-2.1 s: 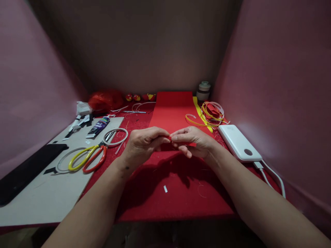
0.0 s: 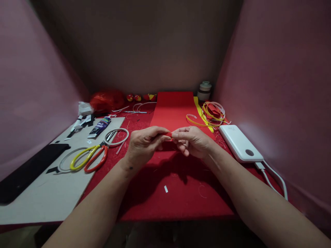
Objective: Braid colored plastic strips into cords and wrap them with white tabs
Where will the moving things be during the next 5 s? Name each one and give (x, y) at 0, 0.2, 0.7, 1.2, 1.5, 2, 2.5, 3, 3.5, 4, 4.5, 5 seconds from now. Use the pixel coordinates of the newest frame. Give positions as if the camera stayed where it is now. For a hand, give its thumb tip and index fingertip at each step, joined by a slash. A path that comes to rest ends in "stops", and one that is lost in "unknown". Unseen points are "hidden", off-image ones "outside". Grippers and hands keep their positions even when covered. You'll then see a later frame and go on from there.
red ridged strip coil: (170, 135) (170, 133) (172, 133) (170, 128) (171, 128) (172, 131) (172, 132) (173, 134) (168, 138) (160, 150) (158, 155) (158, 150)
thin white tape roll: (117, 137) (117, 137) (117, 137) (117, 137) (117, 137) (117, 137) (117, 137) (117, 137) (117, 137) (115, 139) (96, 161) hidden
left hand: (169, 137)/(169, 135) (168, 135)/(169, 132) (171, 137)/(171, 130) (171, 137)/(168, 124) (169, 134)/(169, 125) (172, 134)/(171, 131) (173, 137)/(169, 136) (172, 137)/(170, 140) (170, 140)/(166, 137) (105, 147)/(111, 147) (127, 144)/(126, 149) (140, 147)/(144, 149)
right hand: (172, 136)/(174, 139) (173, 135)/(173, 136) (176, 133)/(170, 133) (171, 133)/(176, 125) (169, 135)/(177, 126) (169, 139)/(173, 131) (168, 141)/(172, 132) (173, 142)/(171, 134) (167, 145)/(169, 137) (158, 155)/(162, 146) (157, 162)/(158, 149) (165, 155)/(153, 149)

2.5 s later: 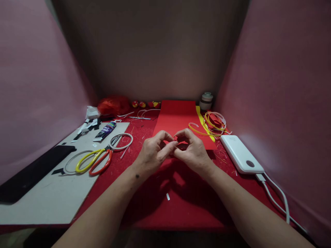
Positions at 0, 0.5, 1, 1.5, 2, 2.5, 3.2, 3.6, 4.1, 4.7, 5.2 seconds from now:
red ridged strip coil: (176, 140) (177, 142) (173, 145) (164, 157) (162, 161) (163, 157) (162, 154) (166, 153) stops
thin white tape roll: (121, 142) (121, 142) (121, 142) (120, 143) (101, 165) hidden hidden (127, 164) (128, 165) stops
left hand: (177, 145)/(173, 144) (176, 145)/(173, 147) (174, 148)/(170, 144) (111, 151)/(117, 151) (132, 149)/(130, 154) (146, 153)/(149, 155) (145, 155)/(151, 156) (151, 160)/(153, 160) (151, 164)/(155, 164) (155, 166)/(160, 164) (156, 166)/(159, 166)
right hand: (173, 148)/(176, 140) (177, 149)/(175, 142) (171, 152)/(173, 145) (163, 161)/(167, 153) (161, 169)/(162, 156) (168, 162)/(158, 156) (167, 161)/(160, 164) (168, 159)/(163, 160) stops

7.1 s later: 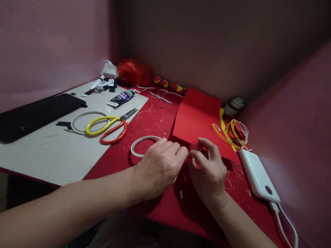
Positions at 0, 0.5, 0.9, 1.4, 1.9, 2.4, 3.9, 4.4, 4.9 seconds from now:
thin white tape roll: (146, 147) (147, 148) (148, 149) (151, 151) (148, 151) (145, 151) (146, 154) stops
left hand: (180, 158)/(179, 163) (180, 158)/(179, 165) (181, 163)/(180, 164) (185, 167)/(189, 156) (188, 151)/(185, 161) (186, 147)/(184, 159) (187, 155)/(184, 163) (188, 155)/(185, 163) (187, 160)/(187, 168)
right hand: (194, 153)/(189, 153) (192, 153)/(189, 154) (193, 153)/(190, 154) (195, 153)/(191, 154) (194, 154)/(191, 155) (196, 154)/(193, 154) (194, 155)/(191, 153) (192, 155)/(189, 155) (192, 155)/(190, 160)

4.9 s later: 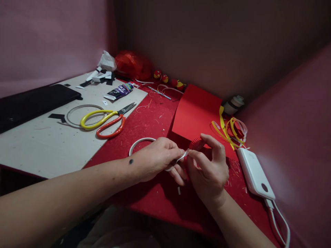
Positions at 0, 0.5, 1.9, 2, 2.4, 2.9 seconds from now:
left hand: (186, 156)/(186, 165) (188, 157)/(188, 172) (188, 156)/(185, 161) (186, 158)/(185, 161) (185, 157)/(186, 163) (181, 166)/(188, 168)

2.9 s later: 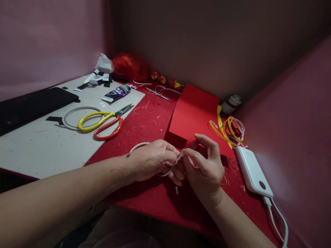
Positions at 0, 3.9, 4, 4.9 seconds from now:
red ridged strip coil: (191, 144) (197, 140) (201, 139) (208, 140)
thin white tape roll: (145, 156) (146, 159) (146, 159) (120, 120)
yellow and orange scissors: (108, 121) (144, 137) (145, 129) (121, 104)
left hand: (178, 166)/(184, 167) (143, 131)/(135, 127) (140, 131)/(131, 131) (120, 109)/(108, 111)
right hand: (189, 153)/(183, 152) (193, 148)/(189, 150) (197, 146)/(193, 148) (203, 145)/(201, 147)

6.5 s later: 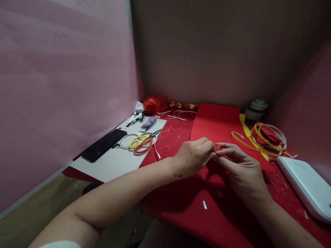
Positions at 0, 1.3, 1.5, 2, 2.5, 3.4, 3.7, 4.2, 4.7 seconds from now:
red ridged strip coil: (218, 148) (221, 148) (222, 148) (224, 147) stops
left hand: (215, 153)/(213, 154) (216, 153)/(218, 156) (217, 155)/(219, 158) (216, 155)/(219, 154) (216, 161)/(221, 163) (222, 155)/(216, 155) (220, 155)/(219, 155) (218, 155)/(222, 158) (217, 157)/(225, 159)
right hand: (216, 156)/(218, 155) (218, 153)/(221, 153) (217, 154)/(221, 154) (223, 154)/(224, 153) (222, 153)/(229, 151) (222, 155)/(232, 148) (221, 156)/(233, 145) stops

